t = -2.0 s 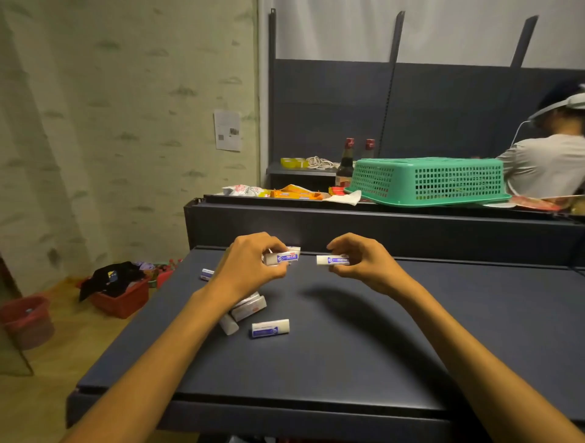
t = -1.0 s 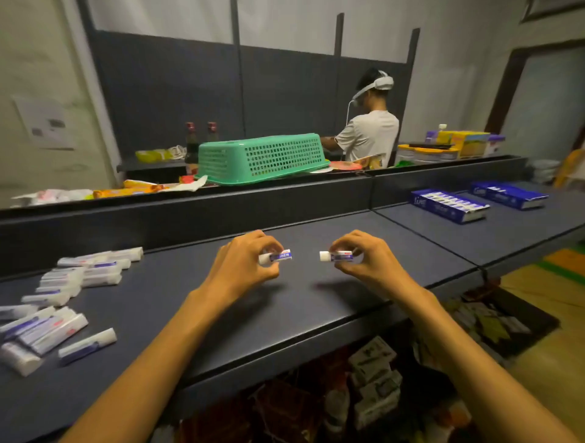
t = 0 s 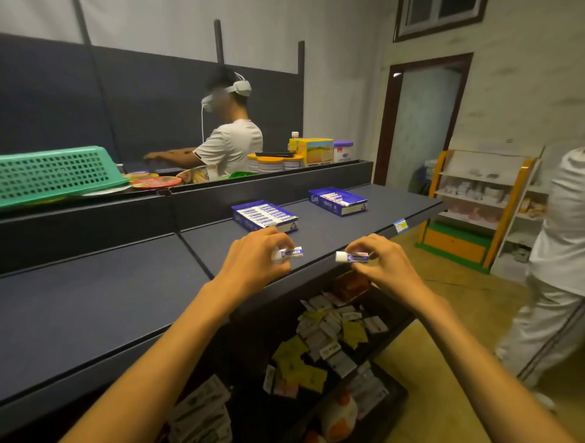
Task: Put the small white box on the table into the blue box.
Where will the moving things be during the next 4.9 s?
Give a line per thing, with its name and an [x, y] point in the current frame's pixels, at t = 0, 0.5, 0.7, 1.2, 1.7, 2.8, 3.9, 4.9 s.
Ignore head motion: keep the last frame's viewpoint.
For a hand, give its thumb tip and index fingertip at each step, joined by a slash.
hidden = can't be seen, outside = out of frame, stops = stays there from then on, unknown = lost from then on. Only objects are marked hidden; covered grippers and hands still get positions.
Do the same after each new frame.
small white box with blue label: [288, 253] [337, 203] [344, 197] [344, 191] [334, 191] [331, 192] [345, 192] [344, 199]
small white box with blue label: [353, 257] [379, 204] [379, 196] [369, 185] [342, 191] [341, 198] [346, 196] [346, 196]
left hand: [291, 260]/[293, 247] [340, 209]/[339, 199] [347, 202]/[345, 194] [346, 196]/[344, 190] [336, 194]/[332, 189] [334, 195]/[328, 188] [347, 195]/[343, 190] [341, 199]/[339, 198]
right hand: [352, 265]/[347, 252] [376, 212]/[373, 202] [377, 203]/[374, 194] [366, 192]/[362, 184] [339, 196]/[334, 192] [337, 200]/[332, 198] [347, 194]/[340, 185] [347, 194]/[340, 185]

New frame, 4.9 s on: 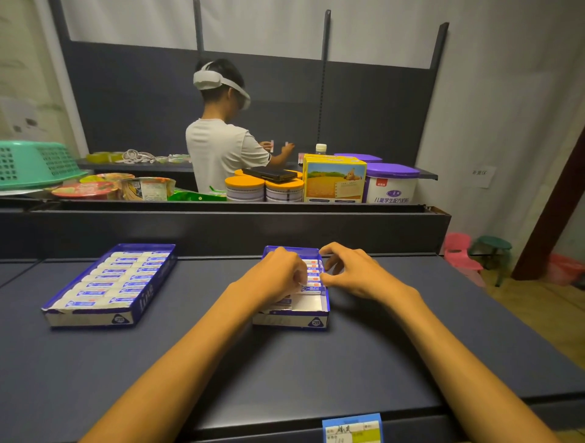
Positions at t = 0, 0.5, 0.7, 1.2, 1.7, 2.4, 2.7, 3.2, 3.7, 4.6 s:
left hand: [304, 281]/[306, 277] [307, 284]/[307, 278] [306, 282]/[304, 274] [223, 288]/[220, 260] outside outside outside outside outside outside
right hand: [315, 277]/[319, 253] [315, 277]/[319, 254] [316, 274]/[321, 252] [280, 283]/[280, 251] [48, 349]/[60, 296] outside outside outside outside outside

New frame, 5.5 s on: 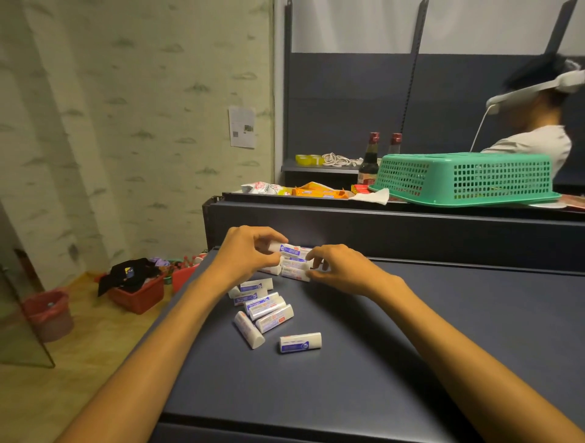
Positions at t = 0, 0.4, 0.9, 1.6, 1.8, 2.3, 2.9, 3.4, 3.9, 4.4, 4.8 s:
small white box with blue label: [285, 249] [279, 247] [283, 248] [292, 250] [294, 251] [300, 252] [307, 256] [393, 270] outside outside outside
small white box with blue label: [294, 273] [295, 272] [312, 265] [342, 251] [348, 249] [356, 254] [369, 264] [466, 286] outside outside outside
left hand: [281, 256]/[287, 242] [276, 255]/[282, 237] [281, 260]/[286, 241] [295, 262]/[298, 242] [297, 264]/[301, 244] [306, 265]/[306, 243] [304, 265]/[309, 248] [386, 278]/[395, 264] outside outside outside
right hand: [306, 272]/[306, 257] [297, 274]/[309, 262] [316, 272]/[314, 260] [343, 260]/[350, 242] [350, 252]/[345, 235] [354, 253]/[349, 245] [364, 276]/[360, 256] [461, 298]/[454, 279] outside outside outside

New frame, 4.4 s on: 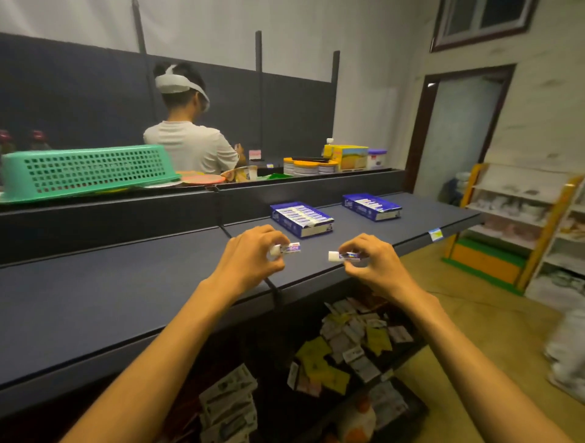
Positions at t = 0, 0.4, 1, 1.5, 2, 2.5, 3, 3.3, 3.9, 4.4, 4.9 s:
small white box with blue label: [285, 248] [340, 218] [382, 201] [377, 194] [371, 198] [372, 200] [372, 200] [372, 200] [389, 199] [386, 208] [385, 212]
small white box with blue label: [345, 257] [385, 226] [418, 202] [397, 194] [381, 204] [383, 208] stops
left hand: [284, 260]/[288, 244] [339, 226]/[341, 215] [383, 206]/[382, 197] [378, 200]/[375, 191] [372, 202]/[368, 195] [373, 204]/[369, 197] [374, 204]/[369, 196] [373, 204]/[368, 196] [389, 205]/[385, 198] [385, 211]/[381, 205] [382, 211]/[379, 207]
right hand: [344, 265]/[340, 254] [385, 232]/[382, 221] [420, 207]/[416, 199] [397, 199]/[392, 192] [381, 207]/[374, 204] [381, 210]/[375, 206] [378, 207]/[372, 206] [378, 207]/[372, 206] [389, 201]/[382, 197] stops

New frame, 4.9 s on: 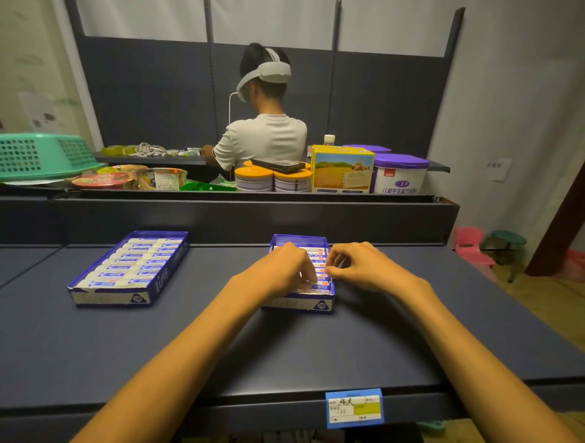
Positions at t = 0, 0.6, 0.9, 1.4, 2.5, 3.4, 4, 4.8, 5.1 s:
left hand: [309, 285]/[316, 274] [312, 281]/[314, 271] [309, 281]/[310, 272] [221, 290]/[212, 254] outside outside outside outside outside
right hand: [322, 270]/[326, 263] [321, 272]/[327, 263] [323, 271]/[326, 258] [283, 285]/[282, 257] outside outside outside outside outside

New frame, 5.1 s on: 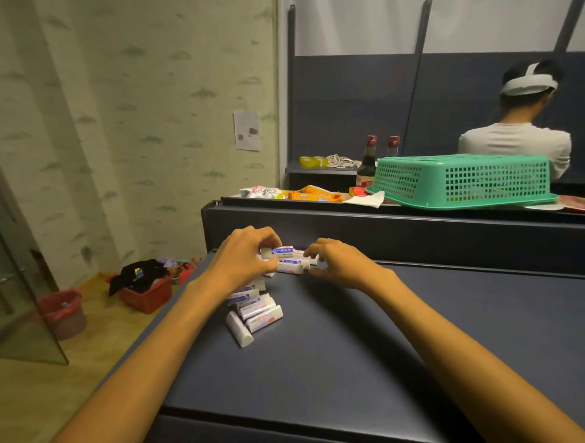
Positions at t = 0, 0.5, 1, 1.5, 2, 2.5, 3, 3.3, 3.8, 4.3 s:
small white box with blue label: [278, 252] [276, 252] [285, 253] [293, 254] [291, 254] [322, 268] [537, 335] outside outside outside
small white box with blue label: [290, 267] [296, 271] [320, 265] [343, 253] [346, 256] [386, 278] outside outside hidden outside
left hand: [277, 264]/[280, 247] [274, 260]/[278, 245] [283, 262]/[287, 247] [294, 264]/[294, 248] [291, 262]/[293, 248] [319, 275]/[325, 264] [528, 347]/[541, 333] outside outside outside
right hand: [307, 272]/[303, 254] [296, 274]/[303, 264] [322, 268]/[321, 260] [339, 252]/[340, 246] [337, 266]/[334, 249] [377, 289]/[370, 270] outside outside unknown

